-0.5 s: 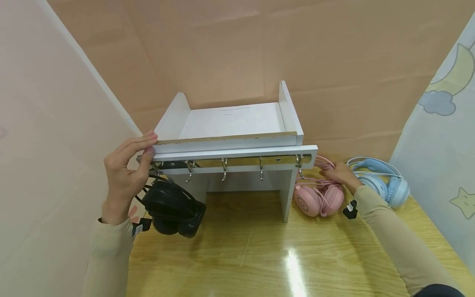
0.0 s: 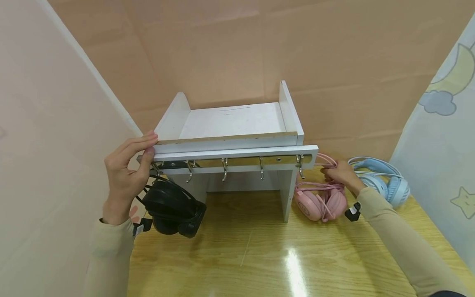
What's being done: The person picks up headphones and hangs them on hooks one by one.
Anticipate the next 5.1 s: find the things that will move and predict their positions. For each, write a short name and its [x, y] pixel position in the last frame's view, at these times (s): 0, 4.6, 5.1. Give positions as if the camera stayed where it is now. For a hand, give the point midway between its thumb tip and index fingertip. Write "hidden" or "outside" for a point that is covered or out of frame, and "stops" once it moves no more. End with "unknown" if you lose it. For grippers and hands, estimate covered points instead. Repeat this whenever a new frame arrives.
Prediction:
pink headphones: [321, 195] hidden [310, 227]

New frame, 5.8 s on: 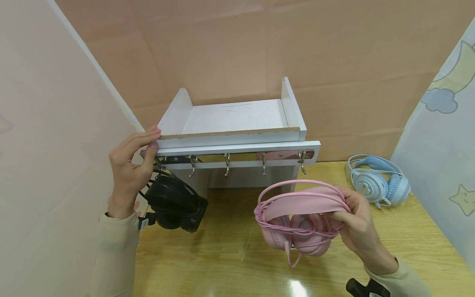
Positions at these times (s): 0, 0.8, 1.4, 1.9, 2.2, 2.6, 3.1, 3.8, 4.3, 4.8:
pink headphones: [299, 220] [284, 220] [269, 216] [263, 215] [259, 215] [253, 213] [249, 211] [244, 210] [241, 208] [239, 207]
right hand: [331, 207] [315, 209] [294, 206] [286, 206] [283, 206] [276, 204] [271, 200] [265, 200] [260, 198] [256, 196]

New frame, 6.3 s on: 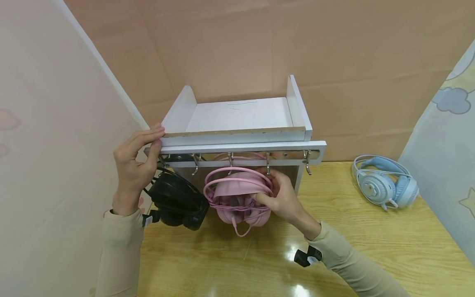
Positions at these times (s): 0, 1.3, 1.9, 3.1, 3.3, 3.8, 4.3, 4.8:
right hand: [257, 188] [277, 187] [299, 191] [351, 175] [358, 170] [371, 162] [380, 158] [386, 155]

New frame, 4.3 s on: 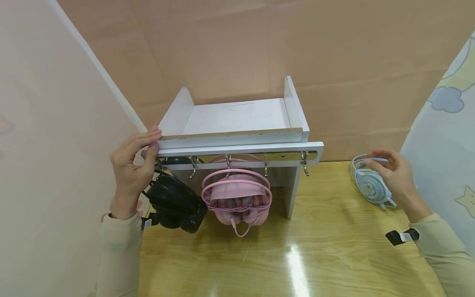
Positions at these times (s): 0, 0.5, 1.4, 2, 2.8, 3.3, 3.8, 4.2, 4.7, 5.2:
right hand: [377, 157] [383, 155] [397, 150] [404, 158] [408, 165] [410, 167] [413, 166] [413, 167] [417, 162] [413, 163]

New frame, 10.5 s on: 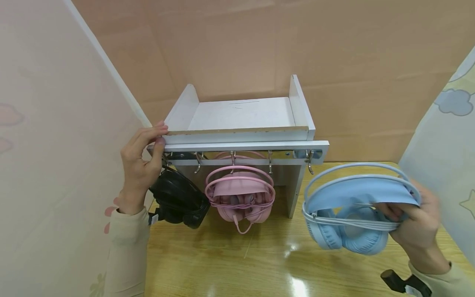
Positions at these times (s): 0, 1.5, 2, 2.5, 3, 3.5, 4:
light blue headphones: hidden hidden hidden [319, 207] [314, 205] [312, 203] [312, 202]

